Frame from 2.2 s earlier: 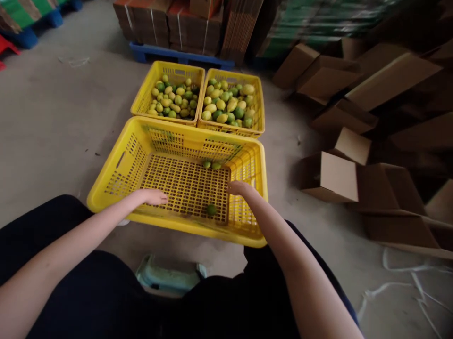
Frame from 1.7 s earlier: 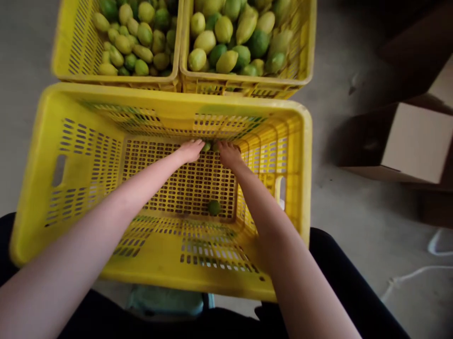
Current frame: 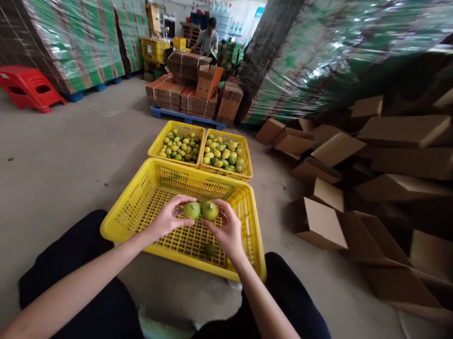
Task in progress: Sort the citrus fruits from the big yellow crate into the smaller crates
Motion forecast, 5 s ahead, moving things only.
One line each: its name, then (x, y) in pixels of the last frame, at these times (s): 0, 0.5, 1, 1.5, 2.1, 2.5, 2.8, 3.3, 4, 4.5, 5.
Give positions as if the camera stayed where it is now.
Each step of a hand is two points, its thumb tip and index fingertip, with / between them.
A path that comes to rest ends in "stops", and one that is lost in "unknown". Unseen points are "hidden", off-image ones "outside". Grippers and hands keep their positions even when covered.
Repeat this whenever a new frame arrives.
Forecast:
light green citrus fruit: (192, 210) (193, 206) (193, 208) (194, 209) (213, 218) (218, 207) (213, 204) (205, 204) (206, 214) (207, 208) (198, 218)
yellow-green citrus fruit: (210, 210) (210, 207) (211, 208) (210, 209) (197, 217) (191, 200) (196, 203) (187, 199) (179, 207) (189, 208) (190, 211)
left hand: (196, 223)/(195, 202) (194, 214)/(199, 205) (195, 217)/(192, 199) (192, 210)/(194, 199) (201, 231)/(203, 208) (200, 213)/(195, 192) (198, 214)/(197, 195) (187, 201)/(188, 193) (181, 193)/(185, 200) (196, 220)/(195, 201) (188, 203)/(193, 200)
right hand: (203, 217)/(209, 204) (208, 212)/(209, 201) (203, 214)/(211, 199) (209, 208)/(208, 194) (220, 215)/(202, 211) (211, 205)/(210, 200) (204, 211)/(218, 200) (206, 209)/(207, 203) (199, 214)/(203, 211) (199, 212)/(203, 201) (200, 207)/(191, 209)

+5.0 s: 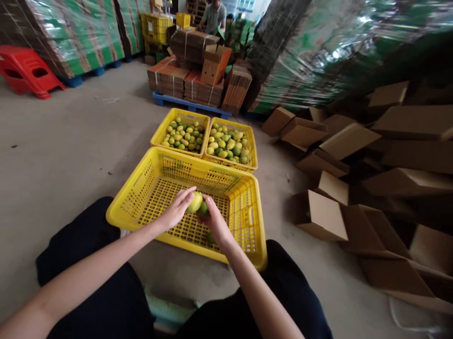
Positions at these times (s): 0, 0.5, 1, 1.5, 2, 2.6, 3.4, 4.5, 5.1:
light green citrus fruit: (202, 208) (199, 207) (193, 196) (195, 197) (195, 199) (195, 198) (197, 206) (188, 196) (200, 194)
yellow-green citrus fruit: (195, 202) (215, 210) (215, 205) (211, 199) (211, 199) (212, 201) (226, 209) (229, 201) (224, 197)
left hand: (193, 193)/(198, 190) (199, 212)/(200, 190) (199, 206)/(196, 186) (200, 208)/(193, 191) (196, 212)/(195, 194) (193, 205)/(194, 189) (186, 212)/(207, 200) (184, 185)/(195, 189) (206, 201)/(205, 187)
right hand: (205, 198)/(196, 199) (217, 202)/(197, 194) (209, 200)/(210, 197) (201, 208)/(210, 189) (202, 208)/(208, 192) (206, 204)/(215, 191) (239, 188)/(221, 203) (234, 188)/(224, 188) (225, 194)/(226, 190)

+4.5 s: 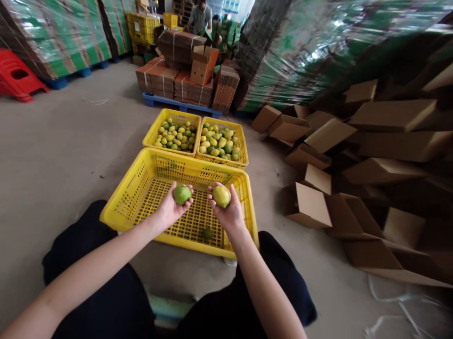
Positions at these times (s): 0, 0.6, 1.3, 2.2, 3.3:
light green citrus fruit: (182, 194) (194, 191) (189, 186) (202, 239) hidden
yellow-green citrus fruit: (222, 196) (216, 193) (218, 202) (232, 204) (189, 227)
left hand: (178, 183)/(189, 187) (199, 197)/(198, 184) (185, 180)/(194, 180) (201, 251)/(209, 243) (165, 230)/(158, 225)
right hand: (225, 183)/(216, 184) (217, 190)/(218, 185) (224, 190)/(212, 189) (234, 190)/(231, 190) (187, 212)/(186, 215)

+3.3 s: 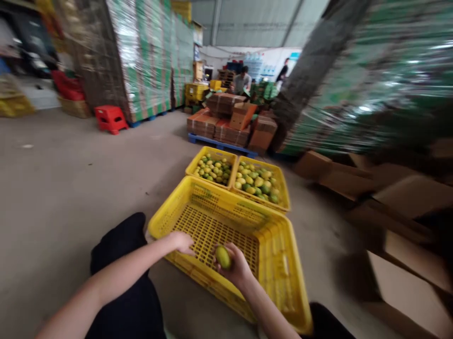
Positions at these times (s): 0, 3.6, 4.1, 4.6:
dark green citrus fruit: (236, 281) (236, 281) (236, 281) (230, 262)
left hand: (195, 256)/(190, 248) (197, 251)/(194, 255) (195, 253)/(193, 256) (196, 255)/(192, 260)
right hand: (222, 241)/(220, 244) (280, 199)/(275, 199) unknown

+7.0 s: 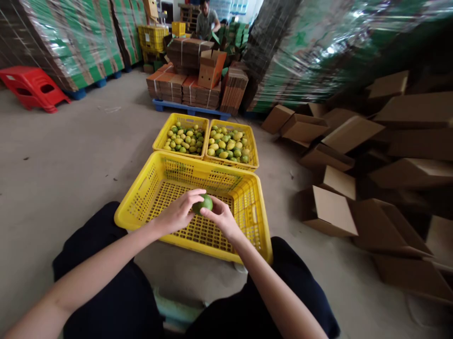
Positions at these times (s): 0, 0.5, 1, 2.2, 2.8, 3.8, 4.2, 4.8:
dark green citrus fruit: (202, 204) (211, 200) (212, 194) (215, 199) (215, 195) (210, 204) (212, 194) (211, 196)
left hand: (195, 210)/(204, 200) (208, 210)/(208, 192) (214, 205)/(208, 185) (210, 198)/(206, 182) (208, 190)/(207, 194) (212, 204)/(213, 204) (213, 206)/(214, 187) (213, 207)/(214, 189)
right hand: (198, 211)/(199, 199) (205, 210)/(216, 195) (214, 199)/(213, 191) (220, 191)/(212, 198) (213, 201)/(216, 189) (211, 200)/(204, 198) (215, 199)/(210, 186) (213, 204)/(215, 188)

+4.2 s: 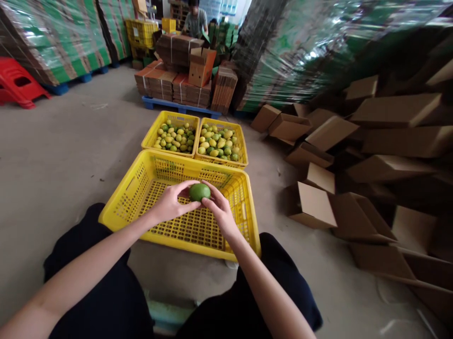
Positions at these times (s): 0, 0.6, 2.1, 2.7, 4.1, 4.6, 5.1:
dark green citrus fruit: (200, 192) (199, 194) (197, 192) (198, 197) (192, 202) (197, 201) (200, 197)
left hand: (201, 204)/(203, 184) (201, 205)/(203, 187) (192, 187)/(197, 190) (195, 218)/(207, 184) (190, 183)/(180, 210) (191, 194)/(189, 189) (199, 206)/(200, 189)
right hand: (202, 197)/(198, 184) (200, 201)/(203, 186) (201, 209)/(206, 179) (203, 200)/(199, 197) (191, 214)/(192, 192) (188, 214)/(201, 193) (193, 212)/(205, 191)

